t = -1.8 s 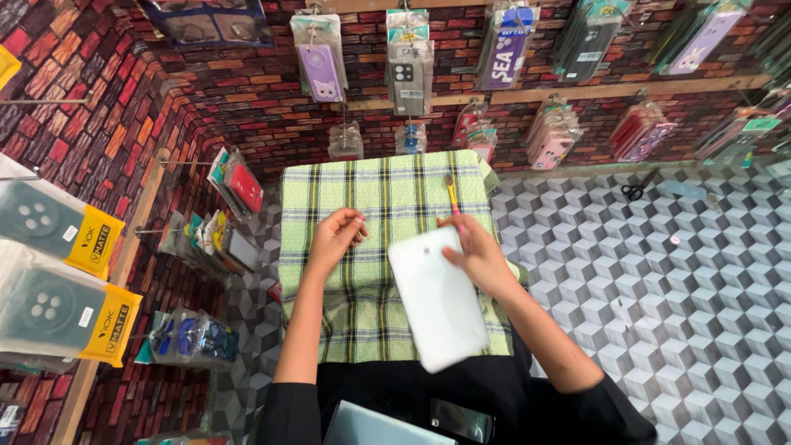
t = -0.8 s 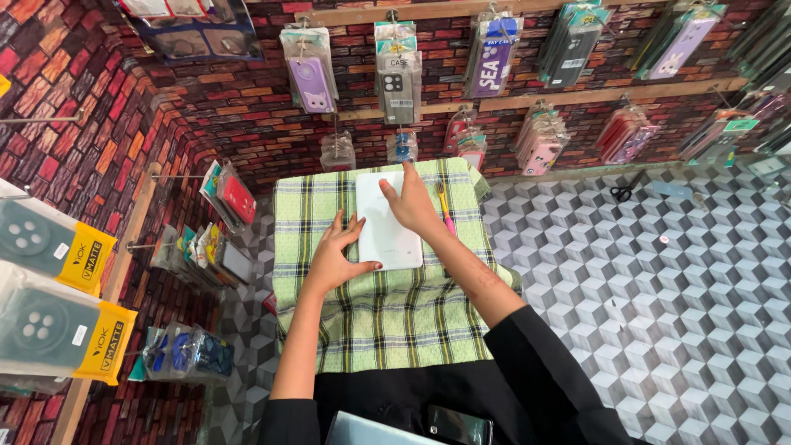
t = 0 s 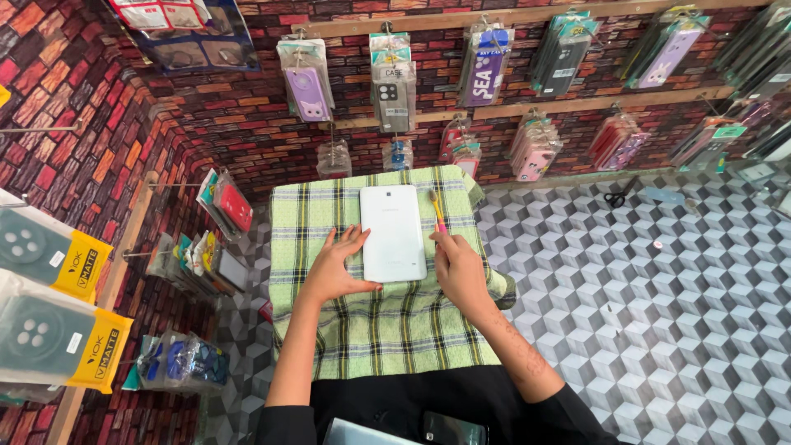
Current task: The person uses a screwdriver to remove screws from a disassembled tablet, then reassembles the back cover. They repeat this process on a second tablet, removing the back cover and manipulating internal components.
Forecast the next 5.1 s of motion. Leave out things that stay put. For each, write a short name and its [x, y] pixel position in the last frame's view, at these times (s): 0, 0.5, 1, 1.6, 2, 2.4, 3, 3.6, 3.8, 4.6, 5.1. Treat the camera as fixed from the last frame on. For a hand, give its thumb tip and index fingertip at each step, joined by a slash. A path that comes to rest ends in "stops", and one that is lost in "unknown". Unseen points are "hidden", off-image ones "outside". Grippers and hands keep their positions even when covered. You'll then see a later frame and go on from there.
white tablet back cover: [393, 234] [391, 230] [385, 220] [375, 219] [337, 217] [337, 224] [343, 219] [359, 218] [365, 219] [391, 230] [397, 230]
tablet body with teal circuit board: hidden hidden [400, 269] [403, 244] [390, 231] [389, 233] [391, 232] [393, 232] [396, 232] hidden hidden
small black and orange screwdriver: hidden [442, 257] [444, 261] [434, 271] [418, 289] [417, 290] [417, 289] [417, 289] [423, 285] [431, 239] [423, 244]
left hand: [381, 292]/[369, 232] [384, 284]/[368, 233] [382, 275]/[363, 232] [366, 259]/[349, 231] [349, 250]/[345, 240] [350, 256]/[341, 244] [355, 256]/[342, 241] [380, 267]/[353, 221] [384, 271]/[359, 223] [390, 283]/[374, 234] [376, 227]/[368, 220]
right hand: [440, 250]/[434, 237] [434, 261]/[436, 242] [434, 256]/[429, 244] [421, 273]/[414, 254] [411, 285]/[404, 267] [411, 286]/[403, 269] [411, 287]/[402, 270] [410, 288]/[403, 271] [416, 284]/[410, 265] [432, 264]/[432, 243] [420, 278]/[422, 251]

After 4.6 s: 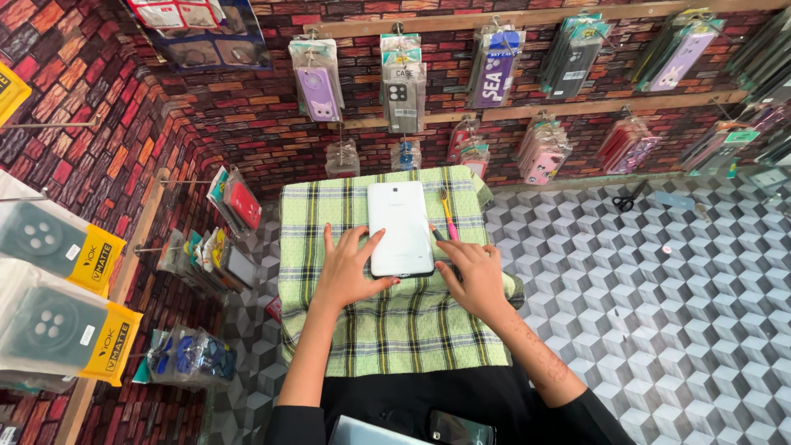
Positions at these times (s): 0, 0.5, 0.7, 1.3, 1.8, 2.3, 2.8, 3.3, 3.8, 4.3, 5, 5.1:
white tablet back cover: [399, 229] [405, 229] [403, 230] [452, 381] [457, 397] stops
grey Samsung tablet back cover: [373, 434] [373, 434] [373, 434] [373, 434] [373, 434] [370, 434] [367, 435] [398, 415] [372, 271] [394, 228] [394, 220] [394, 220]
small black and orange screwdriver: [439, 239] [431, 243] [434, 252] [494, 244] [431, 254] [435, 252] [441, 251] [446, 248] stops
left hand: [397, 282]/[381, 233] [383, 226]/[375, 219] [391, 229]/[393, 227] [441, 370]/[460, 350] [443, 388]/[441, 360] [406, 443]/[408, 429] [402, 444]/[410, 438] [410, 397]/[417, 397] [400, 260]/[403, 268] [422, 290]/[418, 245] [427, 286]/[430, 261] [428, 287]/[426, 265]
right hand: [439, 264]/[440, 243] [427, 277]/[429, 250] [427, 285]/[429, 257] [490, 254]/[484, 236] [430, 288]/[430, 261] [446, 277]/[440, 264] [448, 274]/[444, 263] [445, 268]/[445, 259] [433, 284]/[417, 273] [444, 267]/[435, 252] [440, 274]/[429, 252] [433, 280]/[423, 254]

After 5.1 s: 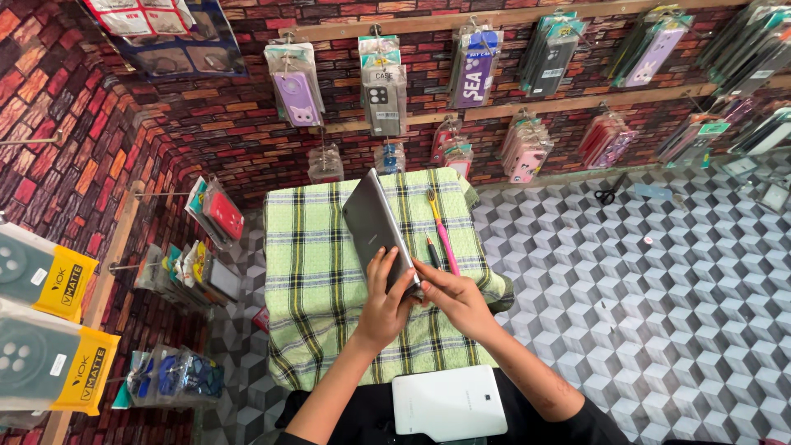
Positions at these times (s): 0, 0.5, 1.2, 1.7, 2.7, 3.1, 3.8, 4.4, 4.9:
grey Samsung tablet back cover: [378, 232] [377, 236] [377, 236] [375, 235] [350, 246] [350, 248] [372, 239] [372, 235] [369, 231]
left hand: [417, 294]/[414, 272] [414, 295]/[409, 282] [410, 293]/[407, 282] [405, 290]/[407, 279] [365, 306]/[355, 278] [357, 309]/[353, 279] [383, 308]/[376, 272] [392, 309]/[373, 265] [390, 307]/[369, 272]
right hand: [422, 287]/[411, 261] [416, 296]/[406, 266] [415, 297]/[406, 266] [420, 294]/[408, 265] [417, 295]/[418, 284] [389, 322]/[384, 286] [391, 322]/[399, 261] [398, 317]/[396, 264] [388, 320]/[384, 280]

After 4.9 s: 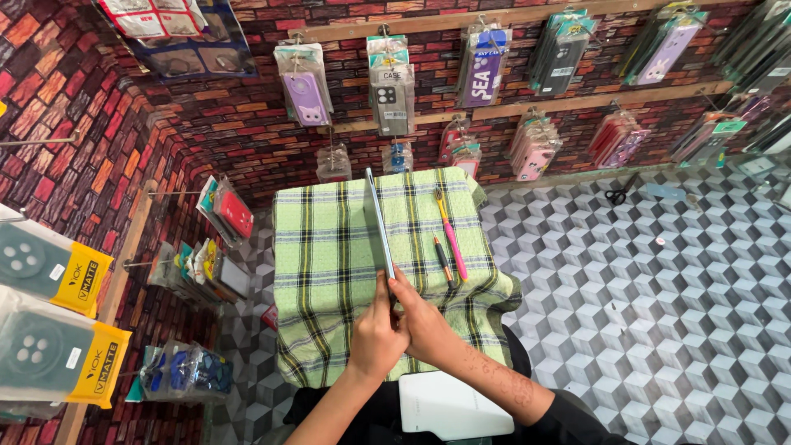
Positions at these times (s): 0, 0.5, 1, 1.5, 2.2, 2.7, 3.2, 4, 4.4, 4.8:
grey Samsung tablet back cover: [378, 231] [379, 234] [389, 247] [392, 248] [388, 249] [400, 232] [389, 243] [365, 217] stops
black tablet body with yellow-edged battery: hidden hidden hidden hidden hidden [372, 255] [398, 301] [401, 260] stops
small black and orange screwdriver: [442, 260] [442, 260] [442, 260] [442, 260] [442, 260] [442, 260] [442, 260] [442, 260] [442, 255] [461, 250]
left hand: [398, 307]/[378, 271] [399, 308]/[383, 271] [403, 308]/[411, 283] [360, 283]/[354, 258] [351, 271]/[362, 271] [352, 266]/[366, 261] [362, 270]/[362, 262] [385, 307]/[367, 244] [388, 319]/[369, 245] [389, 315]/[366, 246]
right hand: [396, 320]/[393, 279] [398, 313]/[405, 277] [393, 316]/[426, 264] [392, 312]/[417, 260] [405, 314]/[409, 261] [415, 302]/[425, 265] [430, 313]/[434, 259] [463, 264]/[458, 255] [460, 275]/[446, 259] [459, 262]/[457, 249]

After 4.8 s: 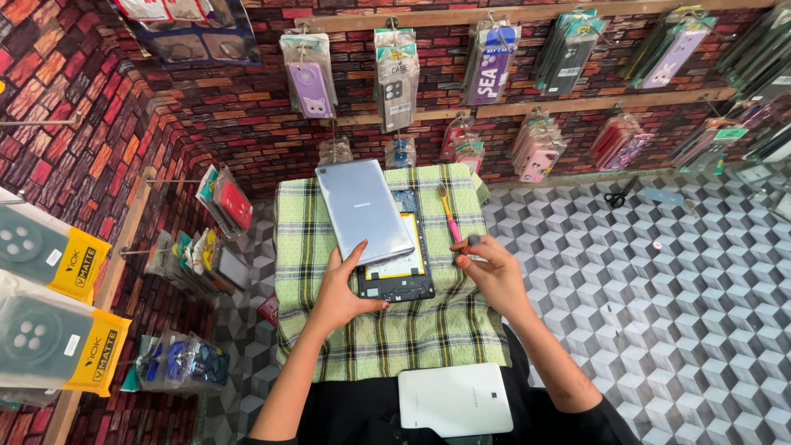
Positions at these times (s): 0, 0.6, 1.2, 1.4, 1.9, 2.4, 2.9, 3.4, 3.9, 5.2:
black tablet body with yellow-edged battery: [399, 255] [399, 255] [399, 256] [399, 255] [399, 255] [401, 243] [400, 233] stops
small black and orange screwdriver: [465, 245] [446, 257] [436, 260] [432, 260] [430, 261] [430, 259] [433, 245] [430, 237] [431, 240] [446, 233]
left hand: [386, 309]/[365, 239] [386, 310]/[365, 240] [386, 310]/[364, 241] [386, 309]/[365, 241] [387, 309]/[366, 242] [386, 298]/[364, 242] [386, 289]/[362, 245] [388, 285]/[365, 246] stops
right hand: [458, 257]/[457, 244] [447, 265]/[460, 238] [437, 272]/[445, 246] [435, 264]/[437, 243] [437, 265]/[437, 243] [439, 265]/[441, 238] [435, 261]/[443, 231] [434, 249]/[438, 219] [433, 259]/[440, 228] [448, 244]/[450, 215]

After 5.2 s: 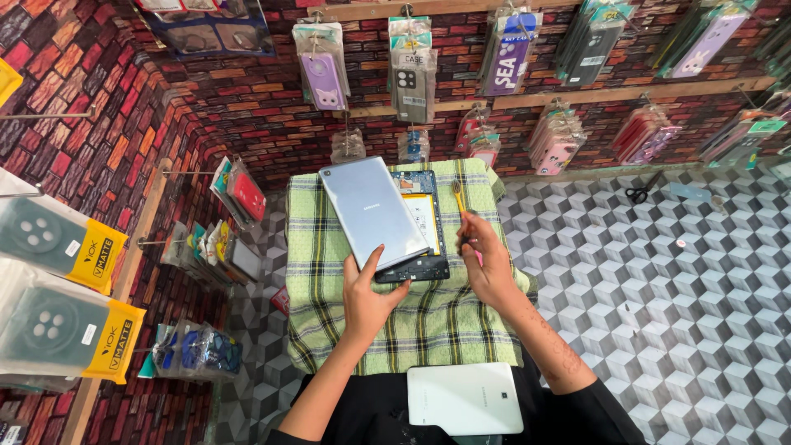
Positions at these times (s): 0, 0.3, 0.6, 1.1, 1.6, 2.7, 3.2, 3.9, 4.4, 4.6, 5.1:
small black and orange screwdriver: [465, 235] [443, 251] [435, 251] [451, 239] [496, 232] [436, 262] [437, 262] [433, 262] stops
right hand: [463, 243]/[466, 213] [448, 262]/[446, 224] [454, 265]/[436, 241] [466, 251]/[457, 229] [480, 235]/[483, 233] [435, 272]/[441, 253] [436, 271]/[443, 252] [433, 274]/[435, 254] [427, 280]/[434, 258] [427, 273]/[434, 254] [433, 273]/[431, 245]

